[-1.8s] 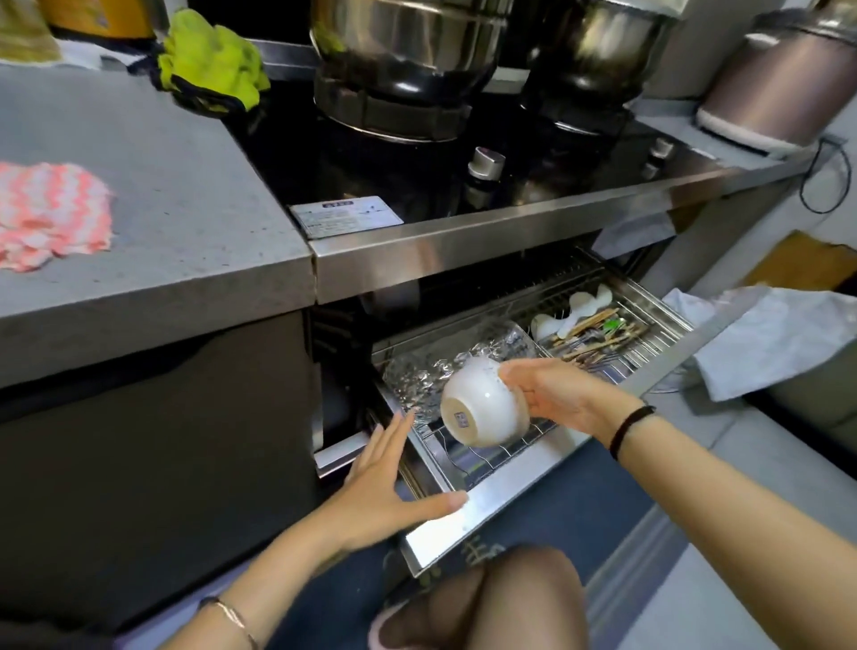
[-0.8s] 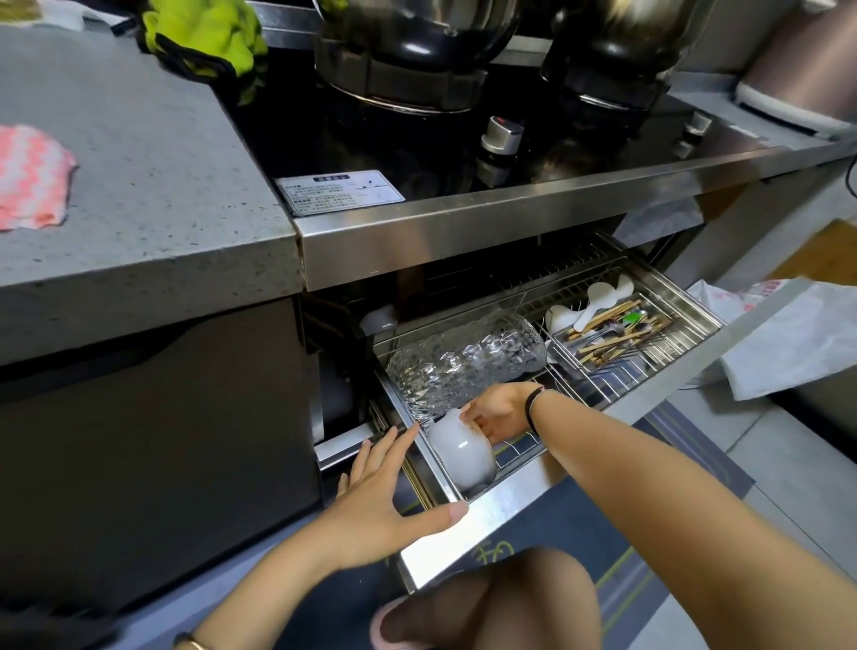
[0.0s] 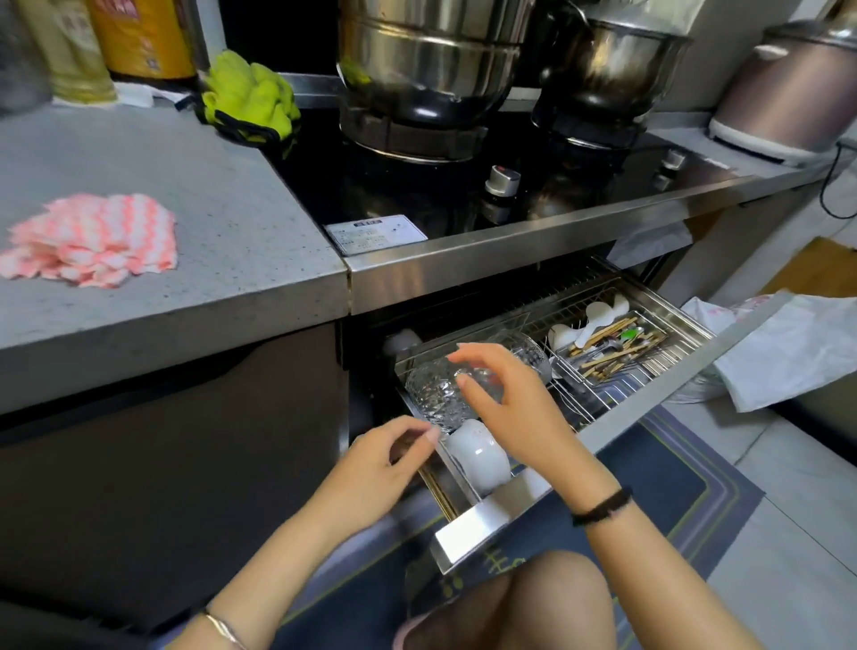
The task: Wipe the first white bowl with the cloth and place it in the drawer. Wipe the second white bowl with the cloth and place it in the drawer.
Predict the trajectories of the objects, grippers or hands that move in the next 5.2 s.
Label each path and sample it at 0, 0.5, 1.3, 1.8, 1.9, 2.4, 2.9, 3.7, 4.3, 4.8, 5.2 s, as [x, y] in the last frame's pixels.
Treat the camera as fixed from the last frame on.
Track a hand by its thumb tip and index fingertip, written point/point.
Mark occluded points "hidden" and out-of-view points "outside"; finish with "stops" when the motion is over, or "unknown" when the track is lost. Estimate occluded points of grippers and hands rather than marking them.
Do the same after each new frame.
pink and white striped cloth: [94, 239] [94, 239] [44, 211] outside outside outside outside outside outside outside outside
left hand: [441, 434]/[447, 433] [69, 340]/[134, 332] outside outside outside outside outside unknown
right hand: [458, 376]/[445, 358] [131, 296]/[113, 238] outside/[13, 207] outside outside outside outside outside outside outside outside

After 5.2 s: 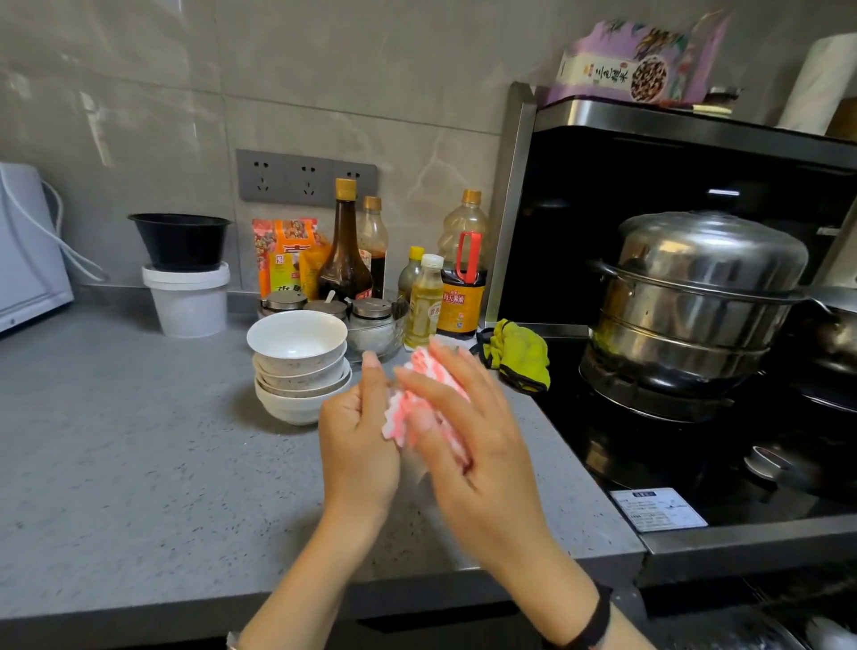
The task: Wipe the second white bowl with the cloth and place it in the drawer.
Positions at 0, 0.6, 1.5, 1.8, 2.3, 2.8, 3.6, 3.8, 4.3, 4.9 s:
white ceramic bowl: [418, 456] [425, 437] [455, 443] [437, 446] [418, 466] [409, 439] [441, 446] [438, 469] [417, 446] [405, 449]
pink and white striped cloth: [423, 398] [444, 379] [482, 387] [461, 383] [419, 415] [422, 409] [501, 432] [479, 439] [448, 417] [421, 419]
left hand: [373, 353]/[413, 412] [367, 353]/[401, 411] [393, 346]/[429, 404] [383, 348]/[412, 408] [370, 361]/[403, 425] [359, 363]/[391, 426] [368, 368]/[410, 412] [403, 357]/[409, 438] [357, 362]/[393, 426] [359, 361]/[404, 415]
right hand: [413, 409]/[396, 362] [454, 362]/[438, 322] [486, 353]/[461, 399] [458, 371]/[431, 357] [444, 397]/[427, 327] [426, 374]/[402, 343] [481, 363]/[441, 395] [458, 368]/[455, 431] [447, 370]/[413, 343] [413, 399]/[400, 346]

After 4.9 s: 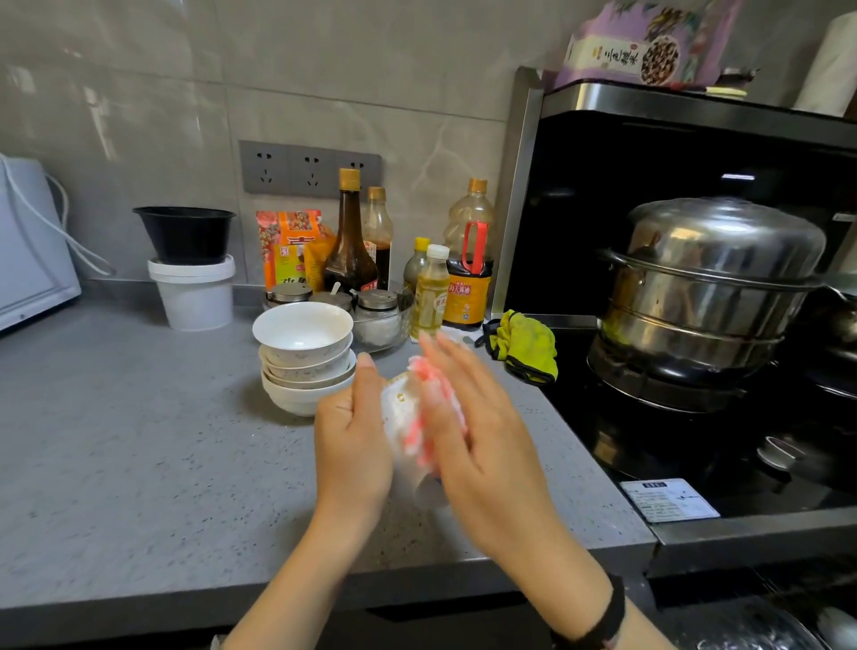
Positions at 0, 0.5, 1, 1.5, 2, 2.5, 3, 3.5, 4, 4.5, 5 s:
white ceramic bowl: [412, 440] [439, 452] [451, 464] [433, 450] [427, 450] [455, 447] [434, 437] [437, 449] [440, 460] [450, 458] [428, 442]
pink and white striped cloth: [428, 409] [503, 440] [486, 424] [460, 414] [454, 416] [517, 428] [470, 401] [422, 419] [488, 421] [508, 431] [451, 406]
left hand: [366, 352]/[411, 405] [376, 359]/[414, 400] [426, 357]/[428, 438] [378, 360]/[415, 425] [374, 361]/[405, 403] [394, 350]/[410, 411] [390, 331]/[408, 409] [377, 351]/[417, 419] [377, 366]/[406, 418] [411, 336]/[431, 423] [379, 340]/[414, 412]
right hand: [421, 389]/[406, 335] [481, 363]/[438, 379] [465, 352]/[457, 424] [453, 374]/[425, 339] [452, 362]/[414, 357] [493, 347]/[464, 413] [478, 359]/[436, 342] [416, 404]/[402, 342] [481, 363]/[437, 383] [496, 359]/[469, 412] [452, 370]/[423, 325]

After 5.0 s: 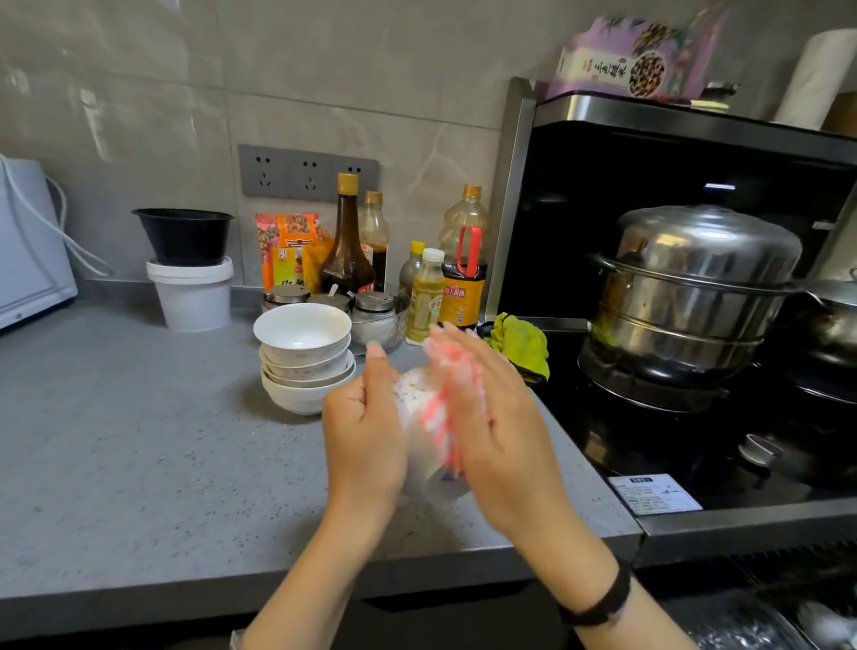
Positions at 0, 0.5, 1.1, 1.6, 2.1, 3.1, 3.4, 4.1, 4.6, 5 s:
white ceramic bowl: [426, 434] [427, 438] [459, 425] [422, 474] [390, 500] [432, 479] [431, 485] [438, 488] [442, 468] [451, 447]
pink and white striped cloth: [449, 399] [458, 404] [524, 419] [503, 446] [407, 504] [424, 492] [431, 502] [453, 477] [423, 516] [430, 496]
left hand: [380, 338]/[412, 407] [369, 337]/[405, 388] [379, 361]/[450, 396] [388, 460]/[416, 439] [365, 485]/[388, 459] [392, 469]/[404, 434] [402, 459]/[416, 437] [405, 448]/[422, 430] [402, 437]/[422, 425] [429, 459]/[423, 421]
right hand: [449, 365]/[421, 323] [460, 359]/[417, 349] [541, 344]/[519, 414] [504, 372]/[453, 405] [396, 567]/[388, 477] [446, 586]/[406, 504] [459, 538]/[436, 511] [482, 503]/[449, 479] [439, 558]/[409, 512] [441, 518]/[409, 502]

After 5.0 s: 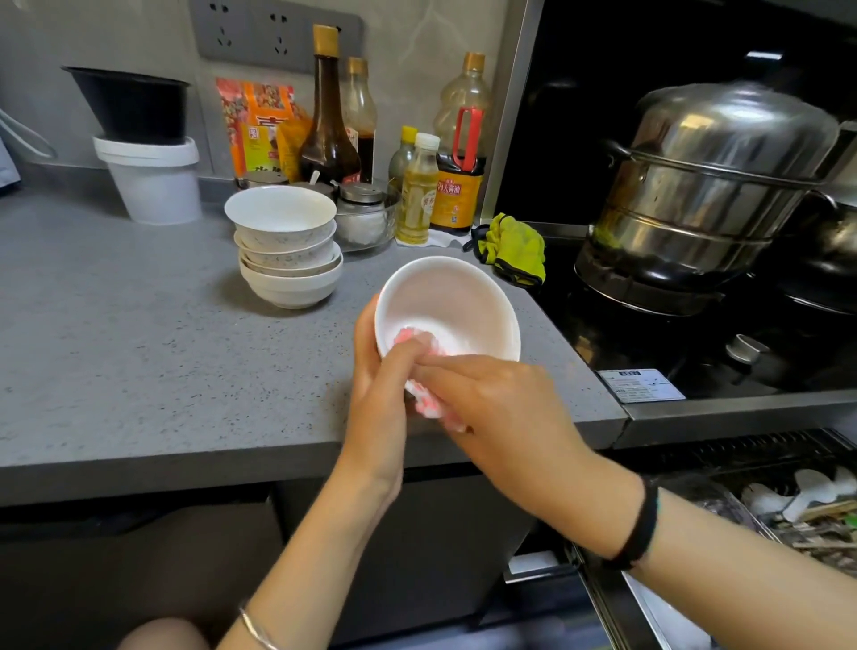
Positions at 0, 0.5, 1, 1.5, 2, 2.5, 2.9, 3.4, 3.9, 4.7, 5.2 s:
white ceramic bowl: [447, 328] [446, 355] [447, 355] [439, 338] [431, 340] [434, 327] [438, 341] [433, 350] [447, 358] [449, 363] [461, 379]
pink and white striped cloth: [424, 375] [443, 356] [452, 358] [417, 365] [412, 380] [413, 373] [436, 338] [441, 341] [443, 365] [431, 373] [536, 338]
left hand: [424, 337]/[417, 305] [434, 331]/[434, 301] [415, 309]/[431, 299] [394, 310]/[411, 292] [396, 304]/[420, 288] [411, 325]/[414, 320] [414, 306]/[426, 290] [409, 327]/[428, 309] [419, 319]/[446, 327] [416, 318]/[445, 327] [399, 312]/[463, 332]
right hand: [436, 395]/[402, 383] [476, 363]/[455, 354] [483, 385]/[459, 356] [447, 409]/[416, 371] [412, 450]/[404, 381] [417, 395]/[384, 362] [479, 363]/[446, 330] [485, 381]/[443, 357] [468, 422]/[436, 381] [450, 437]/[434, 388] [466, 444]/[452, 393]

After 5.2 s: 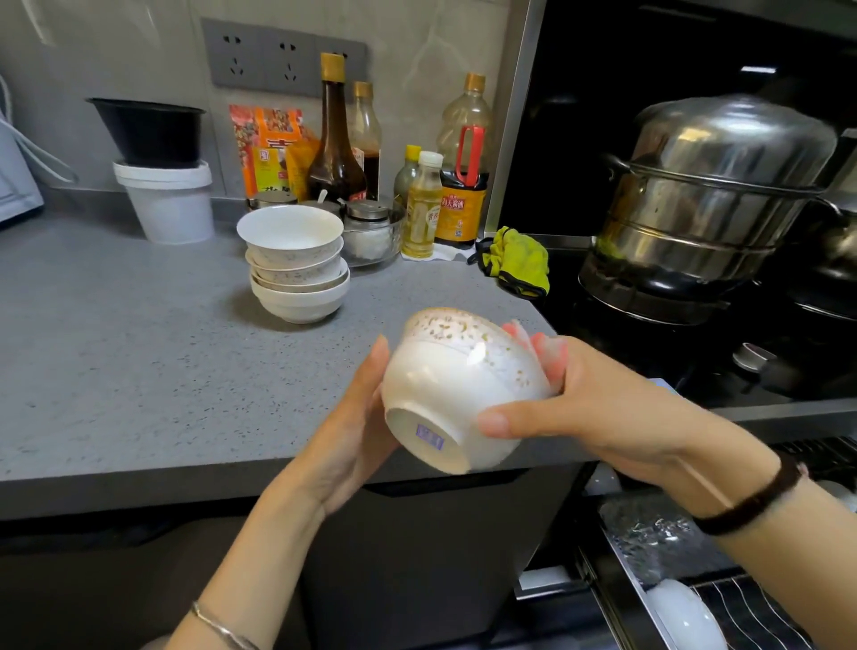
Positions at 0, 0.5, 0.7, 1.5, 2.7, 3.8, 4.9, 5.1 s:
white ceramic bowl: [465, 390] [443, 394] [446, 386] [434, 382] [453, 401] [790, 574] [713, 623] [711, 623]
pink and white striped cloth: [536, 348] [539, 326] [499, 331] [456, 346] hidden hidden hidden hidden
left hand: [403, 326]/[467, 344] [369, 338]/[447, 354] [373, 331]/[447, 334] [381, 319]/[424, 329] [419, 339]/[448, 345] [713, 546]/[691, 521] [692, 549]/[663, 526] [693, 549]/[664, 526]
right hand: [469, 453]/[456, 403] [518, 333]/[498, 319] [482, 341]/[490, 327] [461, 373]/[453, 315] [531, 344]/[479, 343] [812, 556]/[798, 552] [705, 582]/[694, 592] [702, 588]/[691, 593]

